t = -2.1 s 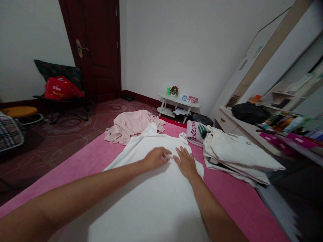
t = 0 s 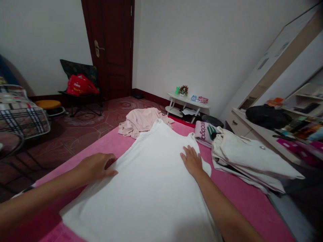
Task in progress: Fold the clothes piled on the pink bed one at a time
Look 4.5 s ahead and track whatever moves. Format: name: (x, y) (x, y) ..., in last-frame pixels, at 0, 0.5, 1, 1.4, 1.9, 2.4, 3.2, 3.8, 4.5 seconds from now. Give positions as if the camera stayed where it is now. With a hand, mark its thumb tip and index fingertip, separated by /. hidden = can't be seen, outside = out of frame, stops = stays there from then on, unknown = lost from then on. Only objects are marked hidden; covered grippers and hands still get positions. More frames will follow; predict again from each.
white sleeveless top: (154, 176) (158, 177) (164, 176) (174, 181) (171, 170) (172, 169) (173, 171) (175, 180) (177, 185)
left hand: (116, 171)/(114, 164) (105, 201)/(102, 199) (125, 216)/(135, 201) outside (173, 208)/(170, 199) (175, 210)/(171, 200) (177, 218)/(171, 202) (170, 220)/(169, 218) unknown
right hand: (182, 154)/(184, 147) (141, 137)/(145, 137) (155, 135)/(155, 135) (179, 149)/(178, 146) (157, 140)/(157, 137) (176, 131)/(177, 129) (180, 135)/(184, 130) (182, 151)/(181, 147) (216, 241)/outside

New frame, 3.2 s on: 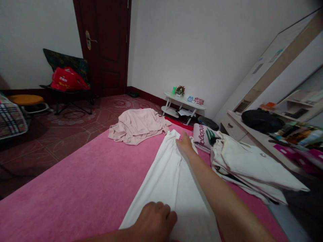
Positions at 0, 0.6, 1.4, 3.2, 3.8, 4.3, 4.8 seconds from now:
white sleeveless top: (172, 183) (175, 197) (176, 201) (163, 186) (160, 208) (160, 215) (158, 204)
left hand: outside/(169, 224) outside unknown
right hand: (178, 140)/(182, 134) (181, 159)/(180, 154) outside (173, 133)/(173, 132) outside/(164, 234) outside outside

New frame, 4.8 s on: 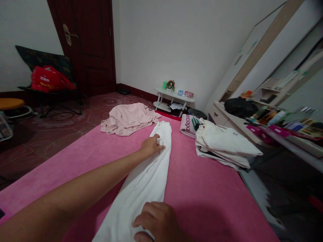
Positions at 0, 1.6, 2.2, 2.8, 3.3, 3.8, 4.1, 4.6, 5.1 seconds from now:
white sleeveless top: (147, 176) hidden (144, 184) (142, 187) (154, 153) (155, 151) (163, 128) (156, 156) (156, 150)
left hand: (163, 147)/(160, 138) (156, 148)/(158, 140) (148, 143)/(153, 142) (115, 205)/(137, 196) (149, 140)/(150, 144) (158, 133)/(156, 126) (150, 131)/(158, 125) (159, 139)/(167, 134) (148, 142)/(150, 136)

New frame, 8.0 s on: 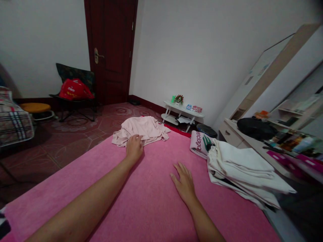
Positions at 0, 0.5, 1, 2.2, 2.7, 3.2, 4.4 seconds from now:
light pink T-shirt: (141, 130) (143, 131) (170, 174) (178, 183) (167, 177) (159, 174) (163, 225)
left hand: (140, 144)/(143, 137) (147, 131)/(149, 132) outside (162, 169)/(168, 165) unknown
right hand: (172, 174)/(173, 165) (175, 170)/(175, 164) (190, 168)/(191, 161) (178, 172)/(176, 162) unknown

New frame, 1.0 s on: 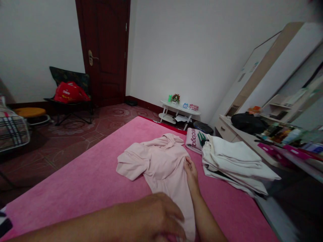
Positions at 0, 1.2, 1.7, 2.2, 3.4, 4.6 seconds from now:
light pink T-shirt: (164, 168) (171, 175) (162, 172) (155, 169) (156, 212) (152, 178)
left hand: (174, 239)/(186, 235) (156, 164)/(161, 160) unknown
right hand: (184, 163)/(186, 157) (172, 166)/(170, 157) unknown

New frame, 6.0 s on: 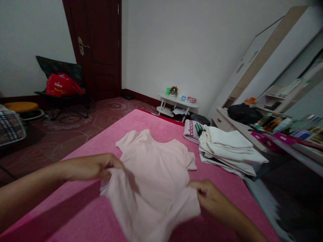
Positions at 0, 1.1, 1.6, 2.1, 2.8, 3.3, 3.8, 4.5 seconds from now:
light pink T-shirt: (154, 178) (158, 162) (154, 159) (154, 160) (153, 158) (153, 158) (172, 163) (174, 162)
left hand: (122, 170)/(124, 171) (157, 165)/(158, 153) (137, 141)/(133, 134) (135, 144)/(135, 139) (126, 136)/(119, 136) (132, 150)/(135, 144) (176, 159)/(183, 157) (170, 168)/(165, 149)
right hand: (187, 182)/(186, 186) (168, 160)/(168, 152) (181, 159)/(180, 151) (187, 159)/(183, 155) (149, 170)/(149, 155) (145, 176)/(147, 159) (194, 150)/(185, 144) (173, 157)/(165, 147)

